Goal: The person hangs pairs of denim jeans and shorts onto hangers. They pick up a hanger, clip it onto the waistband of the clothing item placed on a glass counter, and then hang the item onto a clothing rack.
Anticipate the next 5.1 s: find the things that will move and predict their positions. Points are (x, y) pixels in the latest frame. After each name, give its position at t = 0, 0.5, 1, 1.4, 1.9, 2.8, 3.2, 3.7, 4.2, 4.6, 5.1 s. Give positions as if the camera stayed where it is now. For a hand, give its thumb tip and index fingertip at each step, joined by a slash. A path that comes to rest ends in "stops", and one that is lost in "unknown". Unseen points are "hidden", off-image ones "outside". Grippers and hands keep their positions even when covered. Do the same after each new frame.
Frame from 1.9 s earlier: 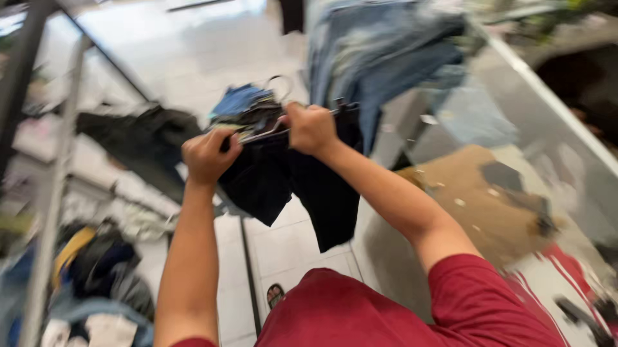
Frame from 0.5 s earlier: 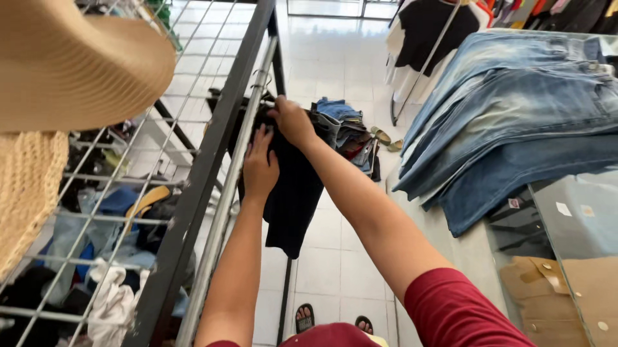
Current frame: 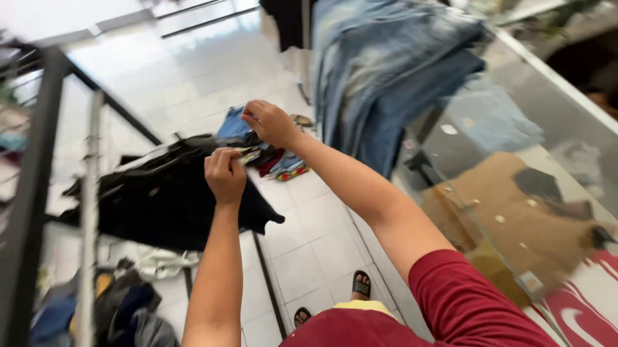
faded blue denim jeans: (381, 48) (381, 48) (377, 49) (378, 60) (383, 64) (464, 194) (470, 193) (465, 192) (466, 189) (468, 188) (467, 182)
left hand: (230, 155)/(240, 158) (354, 96)/(361, 92) (389, 86)/(378, 77) (390, 89)/(382, 86) (407, 107)/(404, 107) (524, 166)/(530, 158) (495, 135)/(507, 124) (492, 119)/(494, 115) (489, 119)/(481, 108) (495, 110)/(488, 104) (497, 103)/(494, 99)
right hand: (240, 116)/(246, 115) (400, 60)/(406, 66) (415, 55)/(433, 62) (426, 62)/(432, 74) (443, 77)/(452, 83) (574, 208)/(589, 212) (531, 163)/(554, 155) (550, 160)/(561, 156) (509, 140)/(517, 134) (523, 133)/(527, 140) (535, 120)/(546, 126)

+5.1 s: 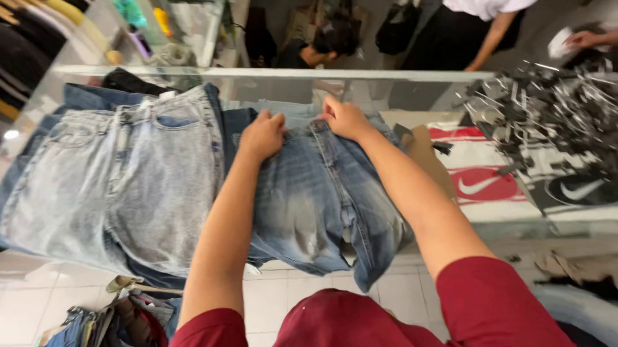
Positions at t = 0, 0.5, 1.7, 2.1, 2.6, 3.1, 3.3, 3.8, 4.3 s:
faded blue denim jeans: (333, 188) (336, 194) (428, 137) stops
left hand: (285, 127)/(279, 126) (297, 130)/(282, 118) (545, 158)/(577, 129) (593, 138)/outside (596, 130)/outside outside outside outside outside
right hand: (318, 115)/(326, 112) (353, 122)/(354, 118) outside outside outside outside outside outside outside

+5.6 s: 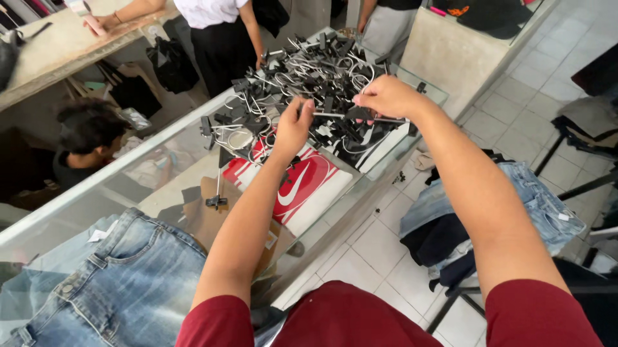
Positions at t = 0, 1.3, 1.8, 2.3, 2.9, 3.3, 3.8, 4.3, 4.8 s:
metal hanger with black clips: (357, 114) (307, 117) (175, 184) (25, 291) (50, 289) (50, 291) (57, 283) (52, 283) (57, 278)
left hand: (311, 102)/(312, 113) (251, 117)/(257, 125) (100, 216)/(116, 224) outside (4, 344)/outside outside outside outside outside
right hand: (359, 101)/(359, 113) (350, 103)/(343, 106) (222, 153)/(221, 159) (79, 237)/(75, 243) (113, 243)/(91, 241) (112, 238)/(100, 239) (100, 243)/(108, 225) outside outside

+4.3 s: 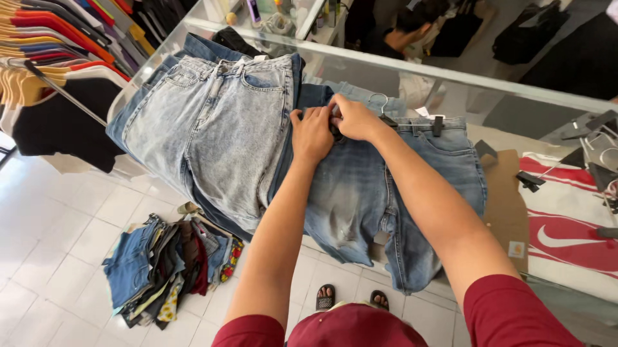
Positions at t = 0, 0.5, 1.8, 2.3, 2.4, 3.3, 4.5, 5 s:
right hand: (330, 121)/(329, 109) (331, 125)/(338, 115) (328, 106)/(336, 103) (328, 103)/(336, 102) (329, 101)/(337, 100) (326, 112)/(334, 108) (331, 117)/(334, 107) (337, 118)/(338, 95)

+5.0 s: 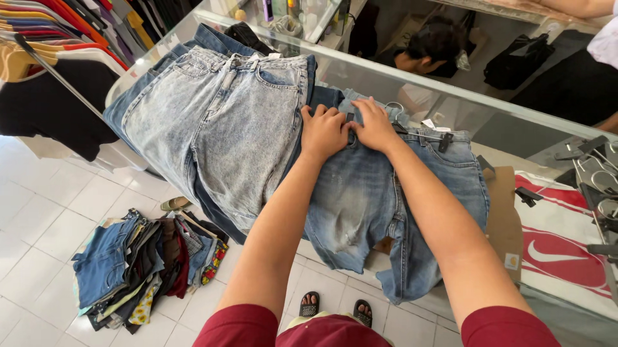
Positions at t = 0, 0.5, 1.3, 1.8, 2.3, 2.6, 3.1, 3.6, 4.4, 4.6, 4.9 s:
faded blue denim jeans: (391, 198) (401, 204) (401, 212) (400, 203) stops
left hand: (347, 125)/(341, 127) (356, 122)/(353, 118) (458, 140)/(446, 137) (452, 134)/(444, 128) (455, 132)/(443, 129) (450, 126)/(438, 130) (454, 128)/(447, 128) (456, 117)/(454, 120) (449, 128)/(447, 129) (448, 129)/(445, 129) (447, 138)/(442, 131)
right hand: (348, 124)/(351, 102) (452, 143)/(449, 135) (451, 153)/(453, 142) (445, 142)/(450, 138) (441, 145)/(446, 139) (442, 144)/(447, 139) (445, 140)/(447, 139) (448, 143)/(449, 138) (447, 142)/(454, 136) stops

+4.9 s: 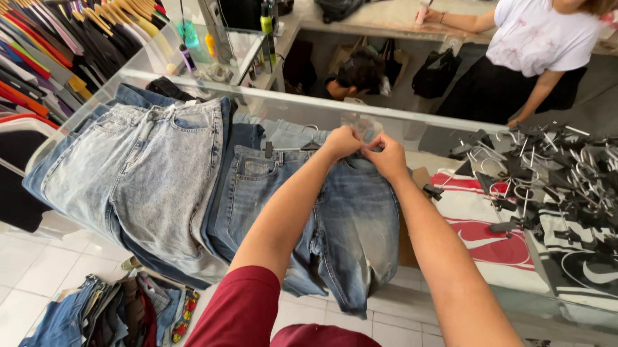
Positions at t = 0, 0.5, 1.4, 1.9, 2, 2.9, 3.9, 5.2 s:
faded blue denim jeans: (328, 214) (329, 215) (328, 209) (314, 210) (314, 210) (321, 215) (334, 292) outside
metal hanger with black clips: (311, 146) (312, 145) (311, 141) (307, 144) (304, 142) (308, 147) (273, 267) outside
left hand: (363, 148)/(359, 142) (361, 147)/(356, 144) (362, 155)/(356, 123) (282, 153)/(276, 141) (281, 150)/(271, 130) (282, 165)/(269, 147) (237, 322)/(220, 314) outside
right hand: (359, 149)/(369, 146) (363, 148)/(368, 147) (359, 145)/(365, 143) (354, 145)/(360, 144) (329, 129)/(330, 131) (304, 151)/(314, 140) (272, 271)/(274, 257) outside

